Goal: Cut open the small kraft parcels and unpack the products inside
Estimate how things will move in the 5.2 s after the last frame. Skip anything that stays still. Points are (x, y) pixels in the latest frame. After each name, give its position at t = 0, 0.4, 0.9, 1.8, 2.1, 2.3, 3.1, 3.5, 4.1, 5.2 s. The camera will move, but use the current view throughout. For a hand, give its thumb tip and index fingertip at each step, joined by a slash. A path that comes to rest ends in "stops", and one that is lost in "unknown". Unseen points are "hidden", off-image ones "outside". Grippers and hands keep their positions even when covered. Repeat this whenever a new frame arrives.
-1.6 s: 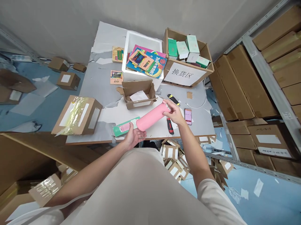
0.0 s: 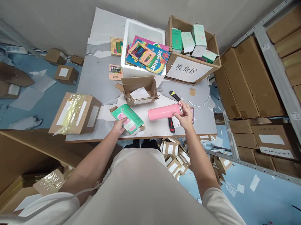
pink thermos bottle: (165, 112) (165, 113) (166, 115) (159, 119) (152, 124) (150, 124) (146, 112) hidden hidden hidden
green product box with pink bottle picture: (128, 120) (128, 122) (146, 120) (147, 124) (144, 123) (144, 122) (143, 116) (146, 117) (152, 110) (216, 43)
left hand: (128, 118)/(125, 116) (130, 121)/(128, 119) (148, 128)/(142, 114) (146, 130)/(144, 118) (147, 130)/(146, 119) (147, 130)/(145, 117) (146, 122)/(141, 110) (145, 124)/(144, 116) (143, 122)/(137, 108) (139, 102)/(139, 90)
right hand: (173, 113)/(178, 101) (174, 116)/(179, 103) (177, 122)/(187, 107) (163, 129)/(154, 123) (157, 134)/(149, 130) (157, 131)/(153, 120) (143, 126)/(142, 116) (146, 125)/(146, 113) (151, 115)/(149, 110) (214, 50)/(218, 46)

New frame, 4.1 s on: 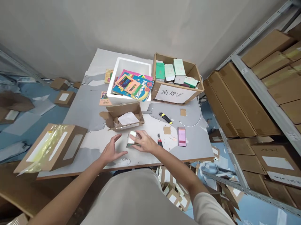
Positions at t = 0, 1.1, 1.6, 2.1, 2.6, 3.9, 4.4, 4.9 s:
green product box with pink bottle picture: (133, 139) (195, 72) (188, 74) hidden hidden hidden hidden hidden
opened kraft parcel: (125, 117) (125, 117) (127, 118) (135, 135) (134, 136) (200, 221) hidden hidden
kraft parcel with shiny yellow tape: (53, 148) (53, 148) (53, 148) (53, 148) (53, 148) (53, 148) (53, 148) (61, 144)
left hand: (127, 150)/(122, 134) (125, 128)/(123, 117) (119, 130)/(103, 120) (117, 142)/(115, 136) (123, 147)/(122, 143) (190, 205)/(186, 188) (129, 156)/(125, 150) (56, 158)/(46, 161)
right hand: (132, 144)/(130, 138) (194, 77)/(198, 74) (158, 114)/(158, 106) unknown

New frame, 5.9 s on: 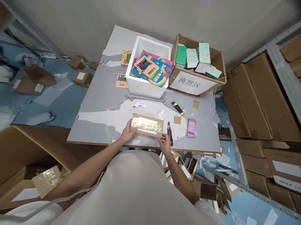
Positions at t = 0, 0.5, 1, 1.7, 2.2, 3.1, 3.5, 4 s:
kraft parcel with shiny yellow tape: (147, 127) (146, 126) (145, 124) (145, 124) (145, 126) (144, 125) (144, 121) (143, 121)
right hand: (158, 138)/(161, 135) (157, 138)/(159, 130) (160, 128)/(157, 129) (156, 139)/(157, 131) (160, 128)/(157, 129) (157, 132)/(157, 128) (157, 129)/(157, 124) (155, 136)/(158, 125)

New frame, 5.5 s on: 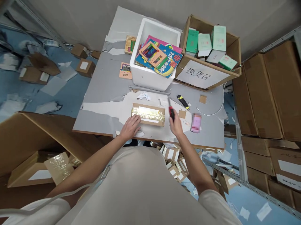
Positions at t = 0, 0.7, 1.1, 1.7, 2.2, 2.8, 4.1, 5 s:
red and black utility knife: (171, 112) (144, 113) (145, 113) (149, 115) (175, 120) (173, 124) (173, 133) (158, 133)
left hand: (140, 127)/(141, 118) (139, 124)/(142, 118) (137, 122)/(142, 118) (138, 121)/(141, 118) (138, 121)/(141, 118) (148, 124)/(146, 105) (150, 118)/(142, 101) (140, 101)/(140, 95)
right hand: (170, 119)/(172, 110) (151, 115)/(140, 111) (152, 115)/(141, 111) (157, 116)/(147, 112) (183, 121)/(171, 116) (173, 125)/(173, 118) (172, 132)/(175, 127) (157, 131)/(158, 131)

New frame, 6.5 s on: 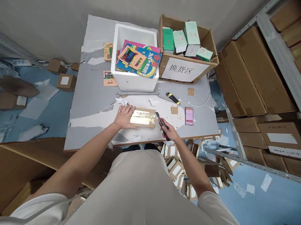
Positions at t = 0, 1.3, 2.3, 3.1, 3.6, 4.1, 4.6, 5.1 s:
red and black utility knife: (163, 126) (162, 129) (163, 126) (162, 124) (162, 124) (163, 123) (165, 133) (162, 124)
left hand: (137, 128)/(135, 107) (138, 126)/(135, 107) (138, 126)/(135, 108) (138, 127)/(135, 108) (138, 127)/(135, 108) (138, 126)/(135, 108) (138, 126)/(135, 108) (131, 127)/(121, 116)
right hand: (162, 126)/(163, 118) (162, 131)/(161, 122) (162, 127)/(162, 118) (161, 124)/(163, 117) (160, 124)/(162, 117) (163, 126)/(161, 118) (162, 134)/(160, 126) (157, 128)/(160, 125)

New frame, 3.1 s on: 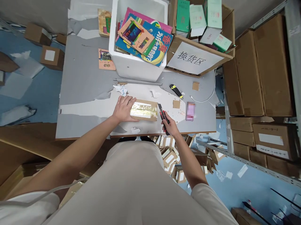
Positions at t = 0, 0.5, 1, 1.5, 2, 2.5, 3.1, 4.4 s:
red and black utility knife: (164, 119) (164, 119) (165, 118) (166, 128) (163, 120) (164, 113) (163, 121) (143, 112)
left hand: (139, 120)/(137, 99) (138, 120)/(137, 99) (138, 120)/(136, 99) (139, 119)/(137, 99) (131, 120)/(120, 106) (128, 116)/(127, 111) (129, 125)/(126, 122) (140, 121)/(140, 117)
right hand: (163, 120)/(165, 111) (162, 120)/(165, 112) (165, 121)/(163, 112) (164, 130)/(161, 121) (158, 124)/(162, 119) (159, 117)/(163, 113) (159, 126)/(162, 122) (147, 113)/(135, 111)

